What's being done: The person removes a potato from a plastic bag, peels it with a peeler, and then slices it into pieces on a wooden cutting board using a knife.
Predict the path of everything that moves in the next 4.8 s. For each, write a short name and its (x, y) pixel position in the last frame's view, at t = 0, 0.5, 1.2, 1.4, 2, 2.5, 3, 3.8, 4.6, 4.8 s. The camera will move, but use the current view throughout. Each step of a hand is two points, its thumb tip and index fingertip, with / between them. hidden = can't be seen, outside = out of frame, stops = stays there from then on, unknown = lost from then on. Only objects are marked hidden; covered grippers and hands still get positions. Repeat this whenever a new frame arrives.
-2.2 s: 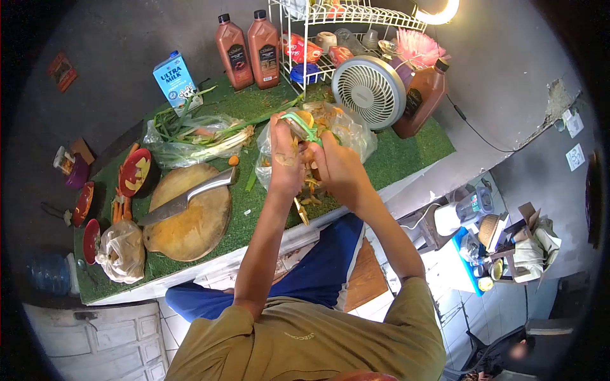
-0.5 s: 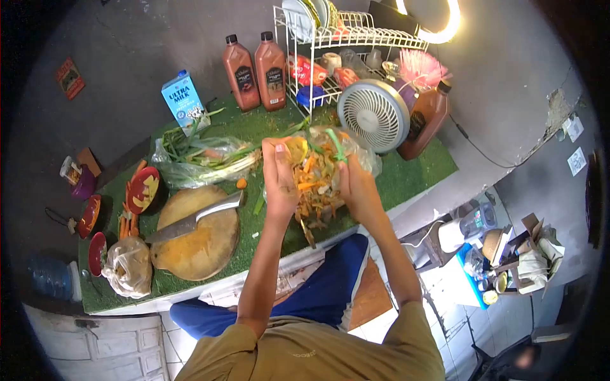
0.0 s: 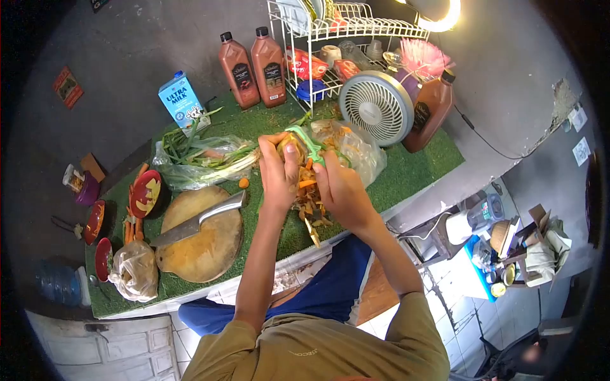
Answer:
yellow potato: (291, 148) (297, 150) (301, 151) (302, 150) (300, 144) (303, 147) (300, 150) (389, 167) (354, 180) (328, 164)
green vegetable peeler: (312, 149) (321, 146) (335, 143) (338, 140) (344, 133) (327, 150) (337, 134) (389, 187) (362, 208) (351, 186)
left hand: (291, 142)/(281, 137) (308, 159)/(283, 143) (312, 157)/(285, 140) (304, 153)/(286, 141) (274, 136)/(294, 141) (279, 137)/(302, 140) (271, 140)/(300, 143) (294, 114)/(294, 98) (348, 196)/(355, 170) (324, 166)/(330, 151)
right hand: (319, 167)/(327, 168) (326, 161)/(334, 162) (339, 157)/(344, 158) (342, 157)/(346, 160) (346, 151)/(350, 155) (333, 164)/(339, 167) (335, 150)/(342, 151) (406, 169)/(384, 167) (368, 192)/(357, 189) (348, 189)/(340, 187)

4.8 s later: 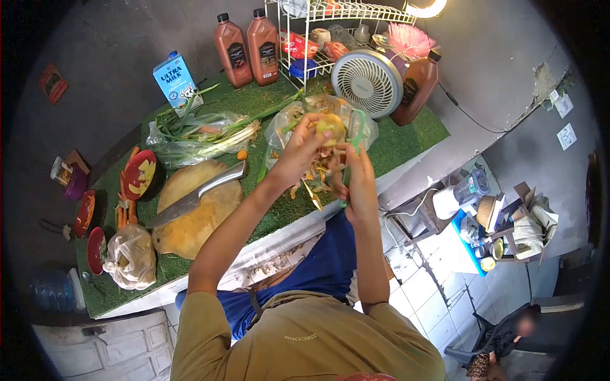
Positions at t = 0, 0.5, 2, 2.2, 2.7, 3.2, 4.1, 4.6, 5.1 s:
yellow potato: (330, 129) (309, 134) (312, 119) (308, 118) (312, 117) (308, 108) (314, 116) stops
green vegetable peeler: (354, 146) (326, 139) (330, 124) (346, 109) (335, 116) (348, 108) (326, 123) (331, 115) (329, 123)
left hand: (327, 129)/(331, 117) (297, 120)/(316, 130) (303, 98)/(314, 110) (302, 100)/(313, 115) (308, 101)/(318, 114) (301, 98)/(313, 98) (328, 131)/(323, 114) (332, 131)/(326, 112) (329, 136)/(324, 115)
right hand: (351, 148)/(342, 148) (329, 151)/(330, 143) (335, 136)/(341, 132) (348, 120)/(354, 120) (341, 128)/(344, 125) (351, 121)/(352, 113) (335, 133)/(341, 129) (342, 123)/(347, 120) (340, 130)/(347, 128)

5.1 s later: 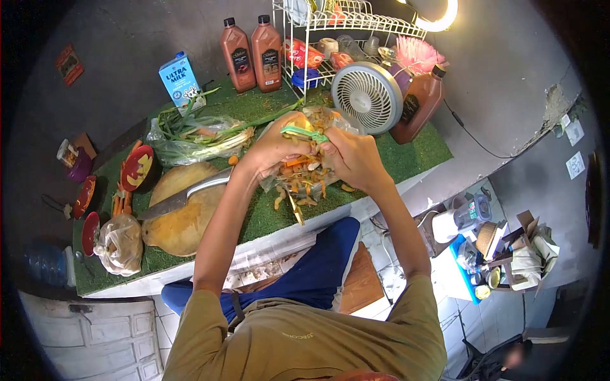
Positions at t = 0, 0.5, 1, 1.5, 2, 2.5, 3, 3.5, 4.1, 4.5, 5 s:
green vegetable peeler: (314, 136) (312, 133) (316, 137) (327, 123) (321, 124) (312, 133) (328, 122) (326, 115) (332, 118) (333, 113) (328, 128)
left hand: (312, 150)/(311, 128) (311, 153)/(314, 131) (309, 153)/(313, 131) (305, 156)/(310, 138) (305, 156)/(307, 139) (306, 154)/(304, 135) (307, 147)/(297, 132) (320, 142)/(316, 117) (312, 150)/(311, 129) (318, 148)/(313, 122) (306, 143)/(302, 120)
right hand: (324, 144)/(332, 143) (324, 140)/(331, 135) (328, 144)/(335, 139) (335, 133)/(342, 131) (330, 131)/(339, 130) (322, 140)/(330, 139) (335, 134)/(340, 132) (325, 127)/(323, 133) (336, 128)/(342, 125) (333, 126)/(333, 123) (332, 141)/(336, 136)

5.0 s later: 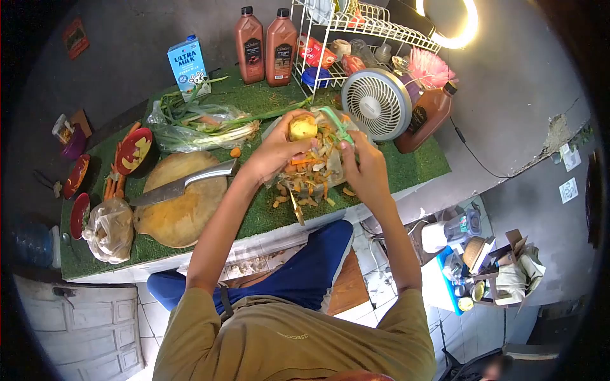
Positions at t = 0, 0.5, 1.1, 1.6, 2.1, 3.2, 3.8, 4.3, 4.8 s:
yellow potato: (303, 128) (296, 132) (306, 141) (308, 131) (296, 114) (298, 123) (297, 127) (294, 128) (290, 125)
green vegetable peeler: (340, 130) (342, 123) (326, 138) (343, 122) (327, 121) (330, 120) (340, 116) (341, 119) (324, 128)
left hand: (316, 143)/(314, 119) (311, 155)/(314, 130) (306, 163)/(320, 135) (304, 128)/(312, 115) (282, 100)/(305, 110) (293, 101)/(300, 117) (287, 106)/(302, 119) (283, 104)/(297, 116) (281, 105)/(300, 118)
right hand: (343, 144)/(347, 140) (346, 138)/(351, 135) (334, 147)/(343, 145) (345, 135)/(348, 131) (331, 134)/(336, 131) (335, 132)/(342, 134) (340, 131)/(347, 132) (339, 132)/(346, 133) (328, 140)/(334, 137)

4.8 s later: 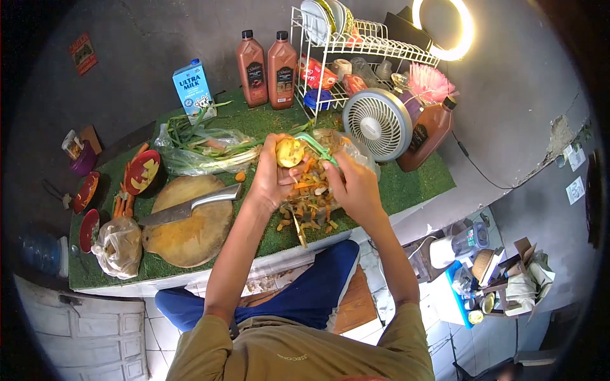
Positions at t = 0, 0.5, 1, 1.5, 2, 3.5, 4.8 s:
yellow potato: (290, 151) (299, 149) (297, 139) (289, 132) (282, 138) (292, 150) (296, 150)
green vegetable peeler: (323, 153) (317, 155) (315, 141) (310, 141) (300, 144) (324, 155) (315, 157)
left hand: (281, 132)/(299, 144) (284, 139)/(307, 137) (277, 122)/(296, 120) (268, 120)/(284, 116) (260, 127)/(278, 121) (278, 133)/(299, 140) (276, 142)/(295, 143)
right hand: (326, 165)/(333, 162) (320, 172)/(329, 169) (314, 160)/(320, 163) (309, 160)/(315, 159) (300, 162)/(305, 160) (331, 164)/(342, 164) (319, 174)/(323, 173)

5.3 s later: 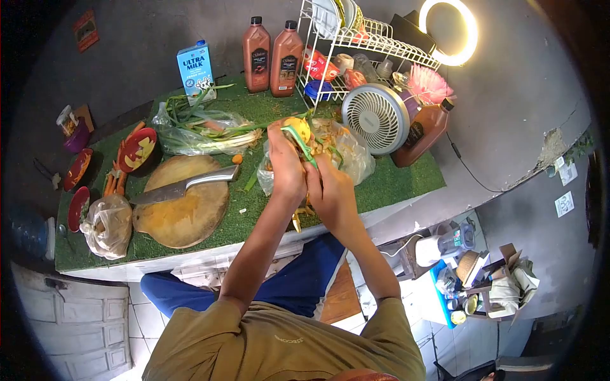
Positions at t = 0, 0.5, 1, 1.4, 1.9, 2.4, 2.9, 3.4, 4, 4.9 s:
yellow potato: (297, 131) (293, 131) (290, 132) (299, 146) (298, 150) (299, 144) (298, 139) (298, 150) (298, 151) (306, 157)
green vegetable peeler: (305, 150) (318, 141) (348, 136) (313, 152) (331, 138) (324, 141) (332, 133) (329, 141) (320, 150) (337, 144)
left hand: (275, 123)/(293, 120) (272, 123)/(292, 121) (272, 114)/(299, 114) (283, 127)/(303, 137) (290, 134)/(304, 145) (285, 126)/(300, 135) (295, 130)/(309, 131) (314, 159)/(308, 143) (314, 162)/(311, 147) (318, 172)/(318, 158)
right hand: (312, 163)/(317, 163) (316, 158)/(321, 160) (344, 152)/(344, 150) (320, 164)/(326, 159) (333, 148)/(343, 152) (326, 153)/(337, 155) (332, 144)/(338, 146) (331, 152)/(337, 151) (322, 160)/(332, 161) (335, 152)/(342, 150)

